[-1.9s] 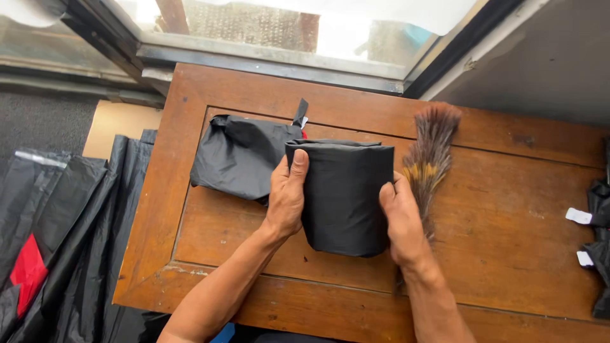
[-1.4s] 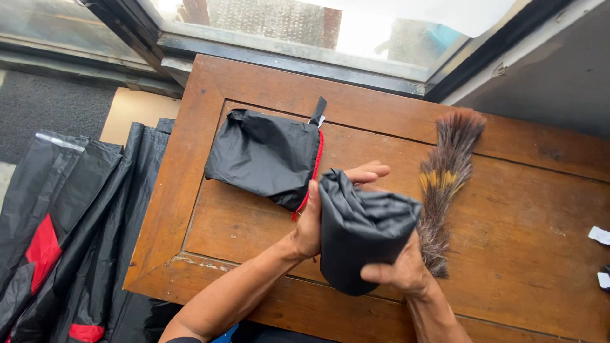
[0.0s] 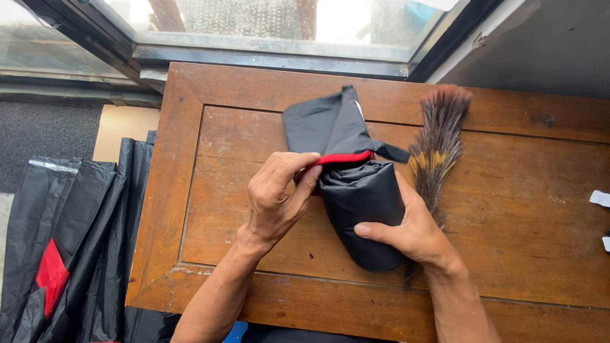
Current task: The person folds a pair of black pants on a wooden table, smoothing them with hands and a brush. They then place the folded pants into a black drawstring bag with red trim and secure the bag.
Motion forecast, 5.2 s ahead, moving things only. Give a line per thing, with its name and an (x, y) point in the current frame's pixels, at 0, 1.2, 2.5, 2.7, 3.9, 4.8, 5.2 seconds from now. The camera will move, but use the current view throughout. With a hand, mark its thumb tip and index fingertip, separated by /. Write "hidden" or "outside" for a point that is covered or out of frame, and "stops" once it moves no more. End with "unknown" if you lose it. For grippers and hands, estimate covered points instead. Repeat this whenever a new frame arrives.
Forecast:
folded black pants: (364, 212) hidden hidden (377, 200) (404, 176) (359, 161) (364, 159)
black pouch with red zipper: (327, 131) (364, 148) (380, 149) (382, 151) (376, 207) (349, 199) (347, 196)
left hand: (317, 167)/(319, 157) (358, 213)/(305, 148) (348, 212)/(330, 139) (349, 195)/(353, 153) (372, 230)/(376, 138) (357, 180)/(360, 163) (353, 183)/(353, 150)
right hand: (351, 229)/(359, 174) (359, 219)/(419, 176) (398, 218)/(415, 153) (418, 212)/(404, 161) (508, 209)/(488, 128) (365, 224)/(382, 153) (381, 202)/(388, 170)

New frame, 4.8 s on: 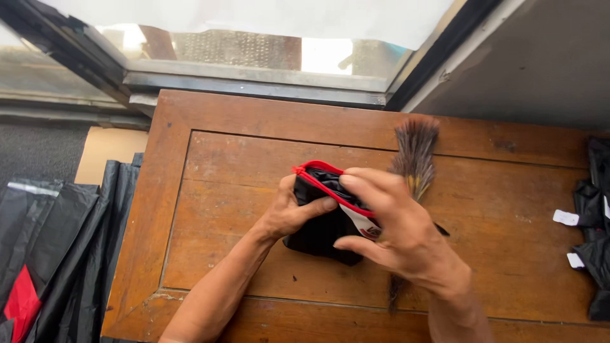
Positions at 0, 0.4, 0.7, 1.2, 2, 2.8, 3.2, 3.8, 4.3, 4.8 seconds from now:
folded black pants: (334, 185) (337, 183) (333, 194) (364, 190) (356, 192) (346, 177) (350, 192) (357, 193) (382, 195) (394, 210)
black pouch with red zipper: (324, 221) (322, 218) (326, 221) (327, 224) (326, 227) (335, 204) (339, 210) (345, 215) stops
left hand: (333, 202)/(336, 186) (329, 205)/(329, 175) (333, 236)/(340, 169) (336, 190)/(336, 181) (334, 187)/(327, 182) (327, 186)/(328, 158) (338, 201)/(339, 179) (337, 205)/(340, 175) (347, 225)/(347, 191) (353, 239)/(363, 208)
right hand: (338, 245)/(350, 179) (353, 224)/(358, 194) (352, 217)/(347, 188) (363, 218)/(378, 182) (373, 193)/(367, 190) (357, 197)/(367, 186) (363, 210)/(353, 205) (370, 208)/(372, 191) (356, 248)/(358, 227) (373, 250)/(358, 247)

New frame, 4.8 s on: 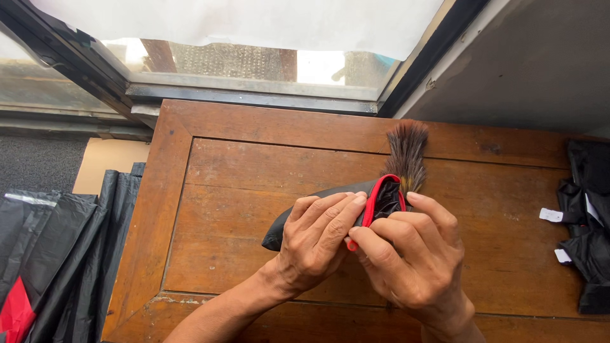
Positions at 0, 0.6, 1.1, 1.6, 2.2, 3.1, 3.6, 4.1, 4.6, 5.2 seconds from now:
folded black pants: (387, 199) (375, 179) (368, 165) (347, 188) (340, 213) hidden hidden hidden (319, 240) (331, 220)
black pouch with red zipper: (343, 202) (357, 208) (330, 203) (331, 222) (321, 199) (277, 202) (262, 194) (305, 200) (313, 208) (317, 208)
left hand: (350, 227)/(359, 200) (339, 220)/(345, 195) (306, 176)/(307, 165) (329, 222)/(332, 193) (322, 253)/(316, 181) (316, 214)/(302, 223) (297, 223)/(302, 213) (312, 241)/(309, 185) (303, 233)/(315, 196) (319, 233)/(308, 204)
right hand: (368, 234)/(355, 233) (387, 191)/(398, 206) (370, 211)/(376, 191) (345, 223)/(358, 190) (361, 207)/(352, 187) (331, 217)/(319, 210) (327, 223)/(316, 218) (345, 218)/(335, 214) (347, 228)/(337, 224) (330, 254)/(327, 191)

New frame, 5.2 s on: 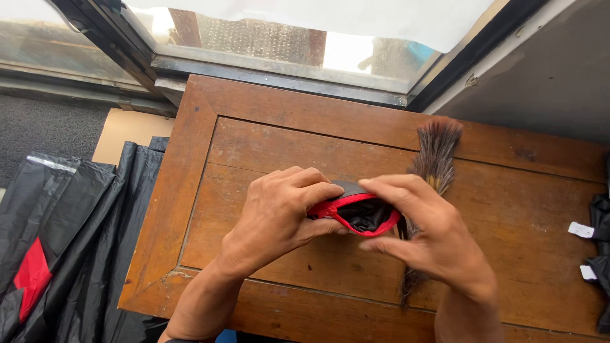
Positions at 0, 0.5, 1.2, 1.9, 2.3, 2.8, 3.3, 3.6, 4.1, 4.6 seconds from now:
black pouch with red zipper: (351, 200) (353, 200) (346, 186) (366, 188) (355, 193) (339, 192) (359, 182) (364, 194) (315, 158) (310, 160)
brown feather duster: (435, 171) (435, 171) (435, 171) (435, 171) (435, 171) (435, 171) (435, 171) (435, 171) (418, 150) (377, 143)
left hand: (351, 226)/(341, 195) (351, 202)/(353, 194) (334, 216)/(350, 174) (359, 216)/(357, 186) (341, 201)/(348, 185) (327, 167)/(313, 134) (367, 174)/(340, 154) (361, 189)/(343, 166) (304, 158)/(295, 133) (294, 156)/(287, 132)
right hand: (361, 248)/(364, 184) (359, 201)/(360, 196) (341, 197)/(351, 172) (367, 194)/(374, 193) (414, 158)/(417, 168) (398, 183)/(385, 186) (370, 178)/(384, 172) (382, 158)/(391, 154) (400, 190)/(436, 162) (398, 207)/(424, 165)

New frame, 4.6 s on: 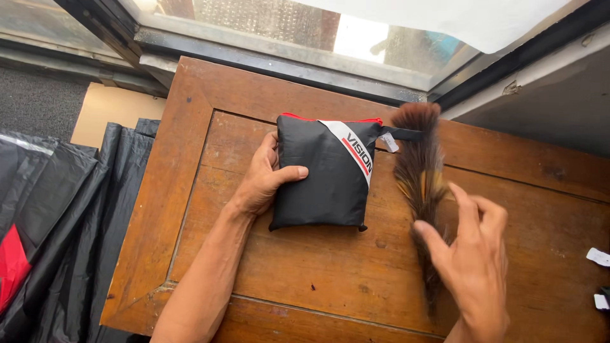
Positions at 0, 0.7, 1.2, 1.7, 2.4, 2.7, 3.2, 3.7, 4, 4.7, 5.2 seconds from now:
black pouch with red zipper: (322, 173) (315, 175) (316, 176) (321, 169) (322, 176) (330, 177) (326, 181) (329, 174) (327, 170) (338, 151) (321, 150)
brown feather duster: (420, 181) (333, 195) (310, 145) (328, 171) (353, 170) (362, 154) (337, 168) (383, 148) (381, 162) (349, 242) (392, 159)
left hand: (305, 170)/(297, 137) (249, 124)/(305, 122) (241, 121)/(302, 114) (244, 119)/(290, 117) (300, 152)/(304, 129) (336, 186)/(301, 133) (319, 178)/(313, 143) (310, 182)/(305, 129) (322, 198)/(318, 144) (317, 202)/(301, 146) (315, 186)/(300, 145)
right hand: (418, 232)/(453, 187) (358, 284)/(355, 241) (352, 219)/(341, 178) (393, 232)/(382, 194) (422, 212)/(404, 188) (414, 212)/(400, 179) (387, 219)/(378, 207) (438, 204)/(427, 175) (450, 234)/(435, 196) (437, 264)/(413, 230) (435, 220)/(429, 186)

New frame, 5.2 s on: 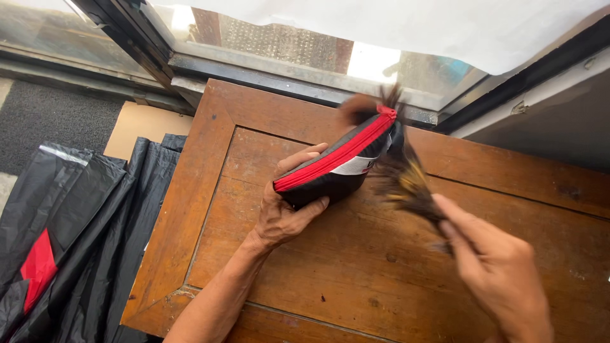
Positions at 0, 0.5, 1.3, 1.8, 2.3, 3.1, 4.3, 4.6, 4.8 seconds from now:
black pouch with red zipper: (334, 162) (307, 146) (324, 163) (320, 165) (330, 173) (366, 179) (348, 186) (330, 150) (332, 158)
brown feather duster: (400, 171) (351, 218) (415, 145) (400, 142) (472, 150) (348, 226) (343, 271) (363, 242) (321, 236)
left hand: (328, 196)/(315, 157) (223, 144)/(287, 123) (284, 154)/(294, 148) (284, 159)/(297, 150) (283, 186)/(303, 159) (324, 208)/(319, 208) (310, 165)/(333, 169) (281, 162)/(334, 168) (286, 167)/(307, 170)
right hand: (443, 232)/(437, 198) (433, 269)/(411, 236) (445, 204)/(438, 223) (414, 214)/(412, 228) (392, 251)/(392, 185) (413, 241)/(397, 216) (404, 276)/(371, 261) (426, 253)/(413, 238) (389, 241)/(381, 228)

